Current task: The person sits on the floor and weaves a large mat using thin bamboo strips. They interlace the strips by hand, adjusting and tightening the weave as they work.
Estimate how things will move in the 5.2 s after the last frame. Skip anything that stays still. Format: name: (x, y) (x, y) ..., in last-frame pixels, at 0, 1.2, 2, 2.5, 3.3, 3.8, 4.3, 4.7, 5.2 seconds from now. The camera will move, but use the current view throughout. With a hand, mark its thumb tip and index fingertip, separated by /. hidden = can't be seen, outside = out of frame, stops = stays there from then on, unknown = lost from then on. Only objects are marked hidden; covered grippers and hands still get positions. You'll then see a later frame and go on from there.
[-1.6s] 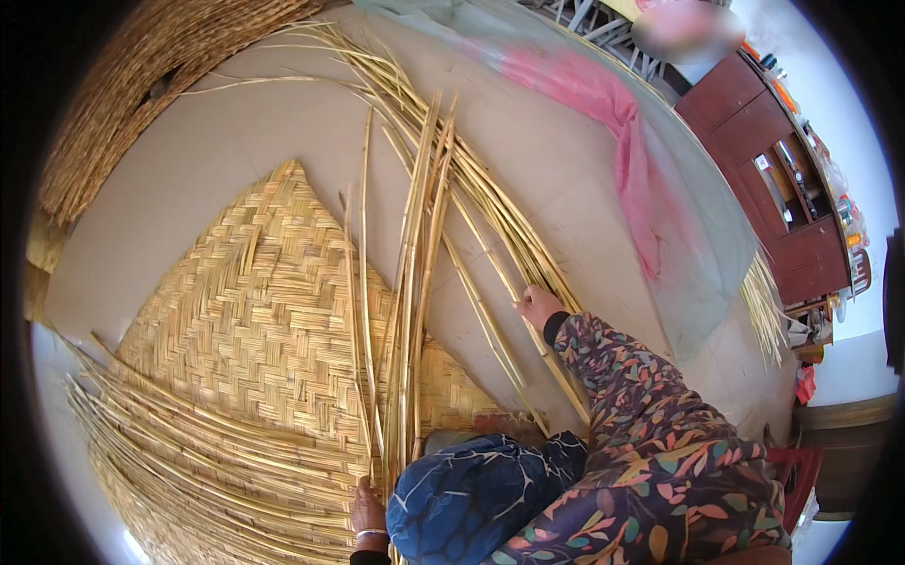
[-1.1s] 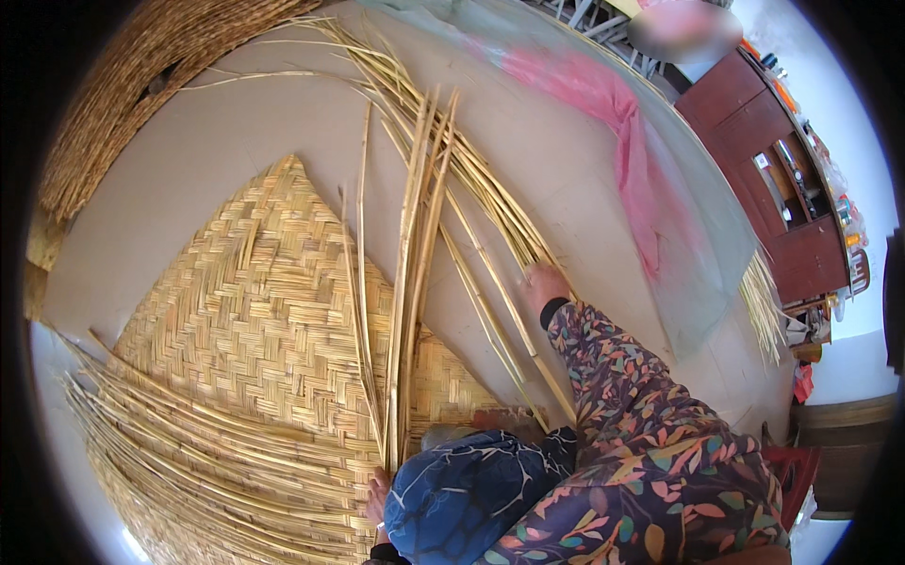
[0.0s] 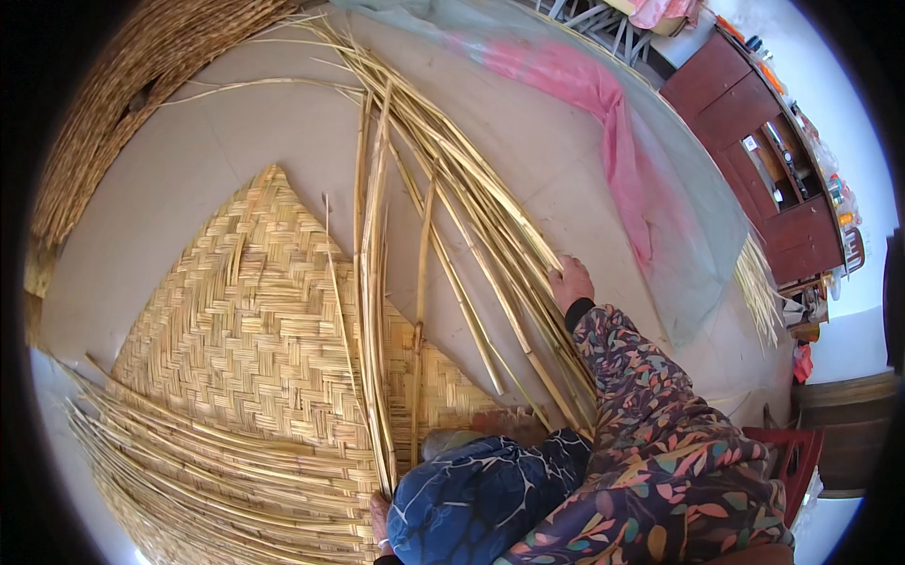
long flattened bamboo strip: (544, 249) (467, 216) (251, 517) (283, 542) (292, 526) (301, 524) (309, 523) (304, 529) (311, 541)
bunch of loose bamboo strips: (379, 410) (379, 398) (375, 535) stops
left hand: (389, 506)/(381, 502) (405, 495)/(382, 490) unknown
right hand: (552, 269)/(560, 260) (467, 232)/(464, 233) (353, 422)/(340, 408) (290, 487)/(285, 471) (282, 517)/(283, 510) (287, 511)/(292, 512) (303, 522)/(298, 516) (296, 523)/(288, 517) (309, 540)/(296, 535)

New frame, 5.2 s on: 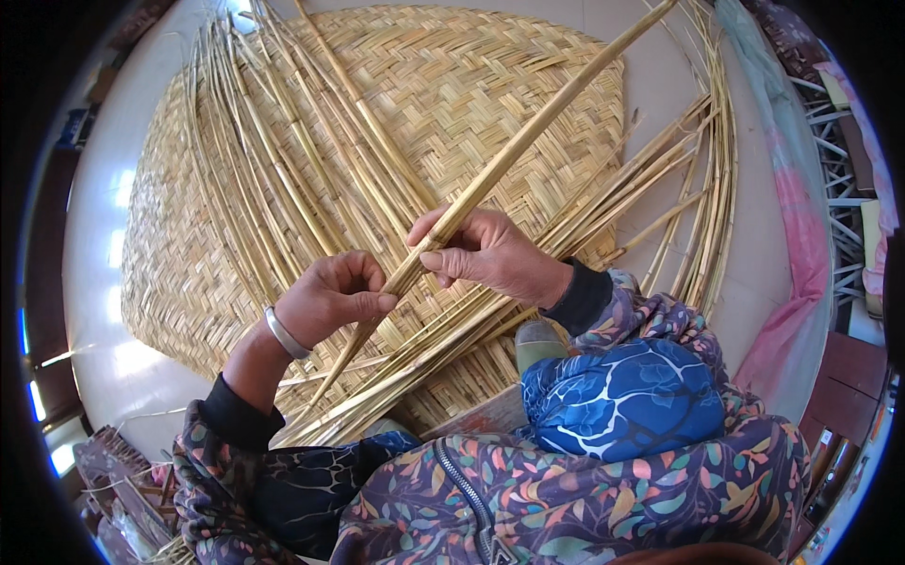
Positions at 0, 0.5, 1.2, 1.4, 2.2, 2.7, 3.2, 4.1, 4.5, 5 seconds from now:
long flattened bamboo strip: (410, 268) (413, 269) (440, 253) (455, 236) (463, 228) (444, 227) (450, 236) (455, 242) (447, 242) (415, 238)
left hand: (393, 304)/(378, 300) (398, 292)/(383, 292) (390, 304)/(378, 306) (371, 309)/(359, 311) (313, 324)/(302, 326) (291, 327)/(283, 325) (303, 350)/(288, 350) (294, 351)/(280, 350) (282, 352)/(269, 352) (265, 330)/(259, 333)
right hand: (426, 263)/(410, 245) (421, 260)/(414, 255) (494, 198)/(492, 195) (525, 176)/(524, 173) (576, 162)/(578, 160) (587, 168)/(573, 168) (586, 161)/(577, 163) (604, 160)/(604, 162) (621, 161)/(627, 159) (647, 154)/(652, 150)

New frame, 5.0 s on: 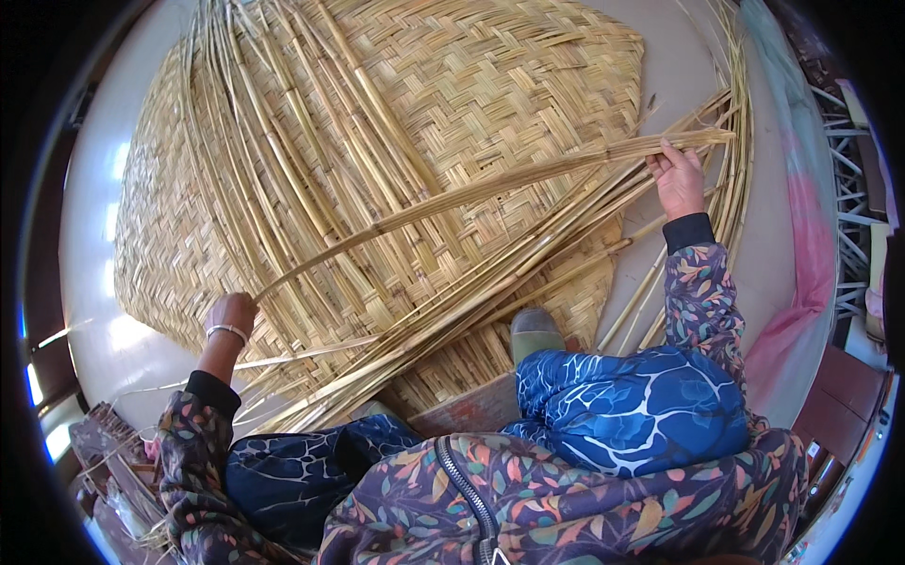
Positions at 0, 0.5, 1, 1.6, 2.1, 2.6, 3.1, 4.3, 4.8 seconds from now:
long flattened bamboo strip: (410, 215) (400, 198) (390, 177) (347, 263) (314, 258) (280, 288) (318, 289) (360, 280) (360, 331)
left hand: (254, 306)/(247, 309) (238, 295)/(228, 300) (263, 298)/(258, 297) (344, 280)/(339, 276) (299, 267)/(295, 270) (290, 272)/(301, 256) (292, 284)/(297, 285) (243, 333)/(246, 334) (127, 207)/(141, 196)
right hand: (665, 143)/(670, 141) (668, 134)/(673, 132) (724, 126)/(721, 125) (368, 266)/(372, 258) (333, 253)/(345, 251) (300, 281)/(315, 286) (328, 289)/(341, 291) (512, 233)/(511, 226) (494, 266)/(486, 265)

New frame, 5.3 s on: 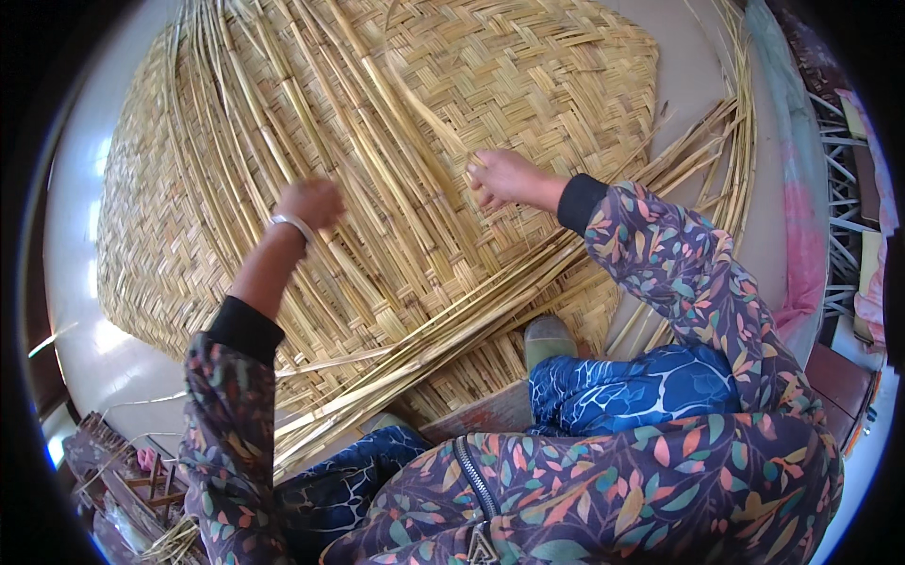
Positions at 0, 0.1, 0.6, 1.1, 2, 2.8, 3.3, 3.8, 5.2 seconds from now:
long flattened bamboo strip: (455, 147) (457, 142) (444, 139) (453, 151) (382, 159) (366, 291) stops
left hand: (337, 196)/(327, 181) (374, 215)/(365, 211) (388, 184)/(374, 204) (319, 149)/(362, 159) (306, 153)/(322, 154) (275, 341)/(284, 343) (214, 371)/(219, 360) (229, 347)/(234, 338) (293, 325)/(295, 328)
right hand: (471, 174)/(473, 183) (462, 163)/(464, 169) (444, 152)/(443, 161) (443, 153)/(437, 165) (440, 178)/(431, 182) (495, 209)/(496, 207) (491, 219)/(491, 218) (476, 221)/(483, 215) (497, 219)/(503, 210)

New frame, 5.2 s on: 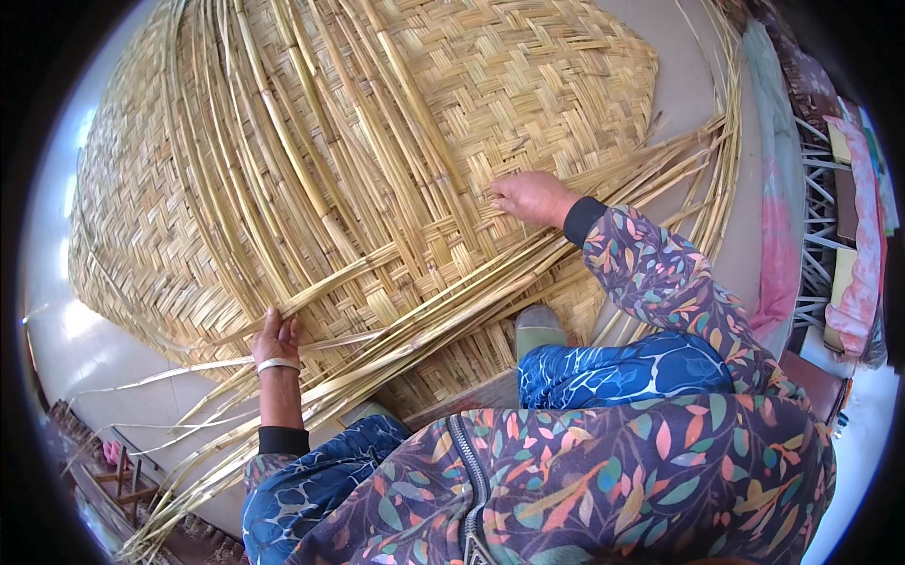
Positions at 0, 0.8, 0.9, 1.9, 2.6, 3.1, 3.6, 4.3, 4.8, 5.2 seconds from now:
long flattened bamboo strip: (353, 268) (360, 271) (355, 275) (334, 212) (356, 193) (368, 233) (295, 242) (323, 277) (332, 286) (327, 287)
left hand: (268, 307)/(271, 309) (242, 249)/(245, 218) (261, 233)/(271, 202) (296, 254)/(286, 256) (242, 230)/(271, 235) (278, 203)/(298, 204) (241, 246)/(242, 244) (267, 295)/(266, 295) (275, 312)/(279, 318) (264, 314)/(268, 317)
right hand: (496, 205)/(501, 196) (390, 267)/(367, 253) (387, 268)/(364, 254) (349, 241)/(354, 237) (343, 214)/(352, 211) (352, 235)/(342, 240) (356, 259)/(347, 256) (348, 256)/(350, 255) (343, 246)/(339, 251) (364, 279)/(347, 274)

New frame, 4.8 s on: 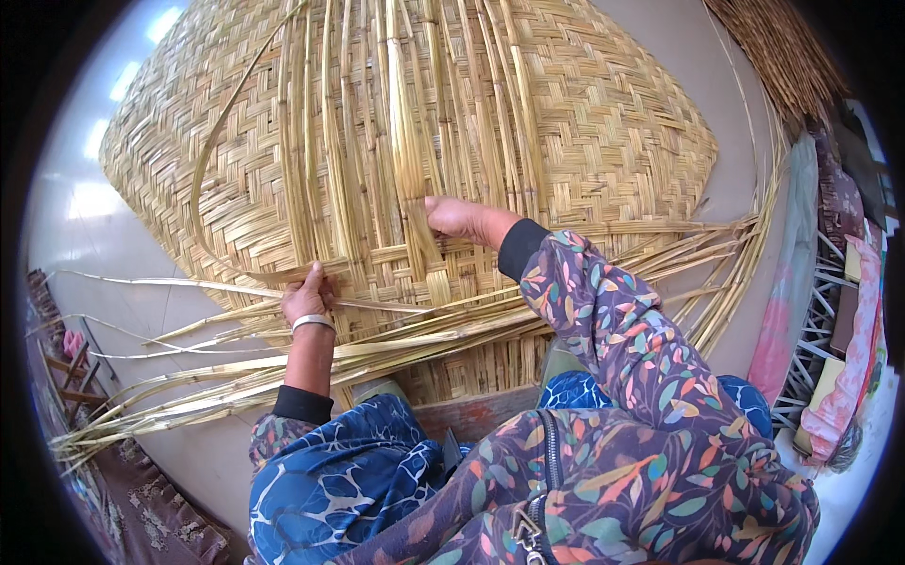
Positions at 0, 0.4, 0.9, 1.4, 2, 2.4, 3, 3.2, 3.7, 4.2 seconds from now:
long flattened bamboo strip: (385, 254) (385, 251) (337, 265) (314, 274) (338, 247) (336, 239) (329, 249) (336, 261) (331, 262) (380, 254)
left hand: (316, 259)/(316, 267) (305, 257)/(306, 262) (158, 305)/(161, 305) (100, 350)/(109, 351) (308, 208)/(294, 203) (310, 214)/(310, 216) (303, 248)/(288, 245) (293, 267)/(276, 274) (245, 292)/(226, 300) (142, 364)/(127, 367)
right hand: (412, 219)/(404, 223) (428, 257)/(413, 246) (403, 269)/(391, 264) (335, 273)/(333, 266) (325, 255)/(338, 254) (328, 256)/(336, 251) (338, 260)/(324, 250) (355, 269)/(340, 253) (362, 287)/(345, 266) (504, 203)/(488, 201)

